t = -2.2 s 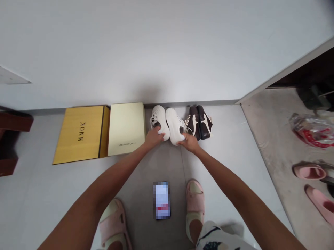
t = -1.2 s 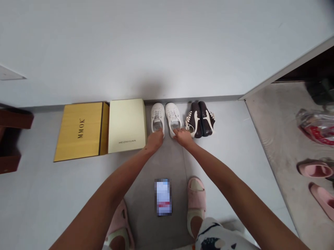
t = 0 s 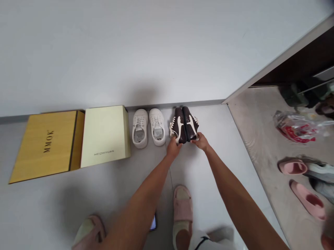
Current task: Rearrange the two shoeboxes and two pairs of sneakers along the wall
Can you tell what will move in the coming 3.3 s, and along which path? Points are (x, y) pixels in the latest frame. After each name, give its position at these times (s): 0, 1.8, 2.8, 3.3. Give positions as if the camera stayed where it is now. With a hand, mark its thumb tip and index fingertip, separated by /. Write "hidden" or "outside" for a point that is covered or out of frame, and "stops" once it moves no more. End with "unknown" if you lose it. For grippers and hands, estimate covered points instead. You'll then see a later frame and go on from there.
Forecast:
left hand: (181, 145)/(178, 138) (181, 138)/(182, 136) (93, 214)/(106, 207) (93, 158)/(97, 156)
right hand: (191, 141)/(194, 137) (191, 136)/(190, 134) (155, 175)/(154, 171) (119, 151)/(123, 152)

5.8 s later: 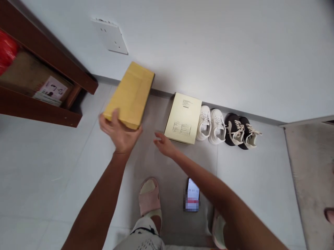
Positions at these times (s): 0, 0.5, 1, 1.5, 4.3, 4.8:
yellow MMOK shoebox: (129, 95) (142, 108) (145, 108) (152, 110) stops
white sneaker: (204, 123) (204, 123) (204, 123) (204, 123) (210, 120) (212, 123)
white sneaker: (218, 126) (218, 126) (218, 125) (218, 124) (221, 125) (228, 129)
left hand: (140, 125)/(116, 112) (150, 140)/(153, 135) (137, 117)/(125, 114) (144, 124)/(130, 120) (211, 133)/(210, 133) (206, 137)/(202, 131)
right hand: (153, 139)/(154, 134) (214, 147)/(213, 141) unknown

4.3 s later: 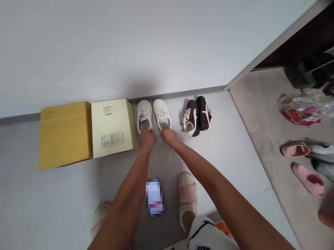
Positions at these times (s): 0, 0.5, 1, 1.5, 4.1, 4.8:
yellow MMOK shoebox: (65, 135) (65, 135) (65, 135) (65, 135) (59, 137) (39, 136)
white sneaker: (162, 115) (168, 117) stops
dark brown sneaker with cream stripe: (204, 113) (204, 113) (200, 112) (194, 111) stops
left hand: (151, 130)/(151, 130) (149, 135)/(144, 130) (181, 150)/(186, 138) (68, 204)/(76, 186) (25, 159)/(46, 157) (19, 162)/(27, 159)
right hand: (161, 134)/(161, 130) (190, 124)/(192, 118) unknown

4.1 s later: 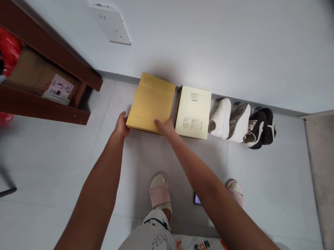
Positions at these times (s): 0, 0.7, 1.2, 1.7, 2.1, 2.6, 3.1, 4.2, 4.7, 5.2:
left hand: (127, 111)/(134, 115) (137, 113)/(137, 112) (134, 115)/(143, 117) (137, 121)/(140, 123) (130, 118)/(131, 118) (133, 116)/(131, 114) (143, 123)/(133, 115) (179, 131)/(173, 128) (193, 135)/(183, 123) (182, 132)/(179, 129)
right hand: (155, 120)/(168, 115) (139, 117)/(158, 111) (154, 122)/(165, 114) (162, 123)/(166, 114) (159, 121)/(162, 119) (162, 124)/(164, 120) (174, 126)/(179, 116) (207, 128)/(206, 124) (203, 129)/(203, 120) (215, 131)/(214, 121)

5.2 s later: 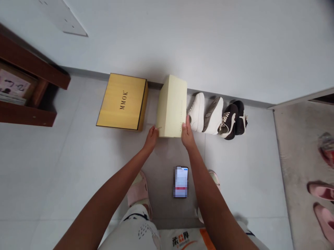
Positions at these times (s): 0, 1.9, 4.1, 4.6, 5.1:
pale cream shoebox: (172, 107) (164, 107) stops
white sneaker: (213, 115) (213, 115) (211, 113) (207, 113) (206, 113)
left hand: (156, 128)/(156, 125) (152, 134)/(143, 128) (197, 126)/(197, 123) (195, 125)/(194, 123) (192, 125)/(193, 124)
right hand: (184, 124)/(187, 115) (179, 122)/(182, 116) (205, 132)/(205, 129) (202, 130)/(201, 127) (202, 130)/(202, 127)

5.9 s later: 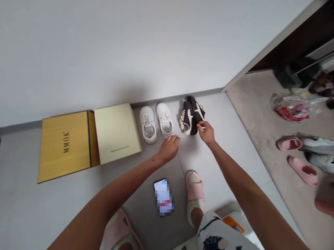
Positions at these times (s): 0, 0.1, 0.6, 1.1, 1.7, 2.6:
dark brown sneaker with cream stripe: (188, 119) (188, 119) (188, 118) (182, 117) (182, 115) (185, 117)
left hand: (177, 147)/(179, 140) (183, 147)/(184, 139) (191, 136)/(188, 133) (191, 134)/(190, 132) (187, 130)/(188, 129) (179, 126)/(180, 123)
right hand: (198, 126)/(198, 125) (204, 125)/(206, 123) (199, 128)/(203, 124) (198, 130)/(199, 127) (194, 129)/(193, 126) (193, 124)/(192, 121)

